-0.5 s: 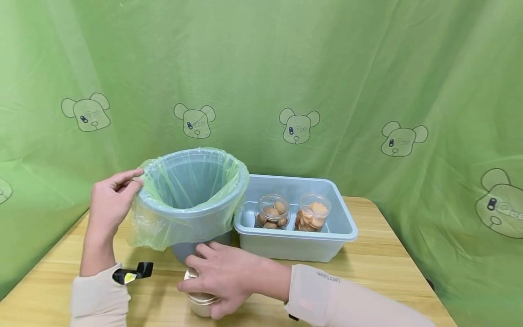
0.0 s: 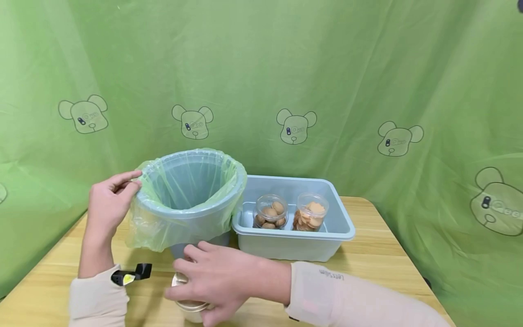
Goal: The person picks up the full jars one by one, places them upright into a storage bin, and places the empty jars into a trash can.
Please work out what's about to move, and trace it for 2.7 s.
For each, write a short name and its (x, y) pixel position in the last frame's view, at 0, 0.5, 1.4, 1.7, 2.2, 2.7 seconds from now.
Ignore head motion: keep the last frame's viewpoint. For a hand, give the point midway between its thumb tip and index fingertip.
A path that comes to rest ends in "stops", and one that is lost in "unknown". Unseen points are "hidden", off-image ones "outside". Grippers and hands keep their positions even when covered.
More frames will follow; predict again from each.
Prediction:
empty clear jar with gold lid: (194, 301) (182, 289) (170, 201) (175, 181) (182, 175) (187, 180)
right hand: (199, 302) (190, 290) (171, 205) (177, 177) (186, 165) (190, 174)

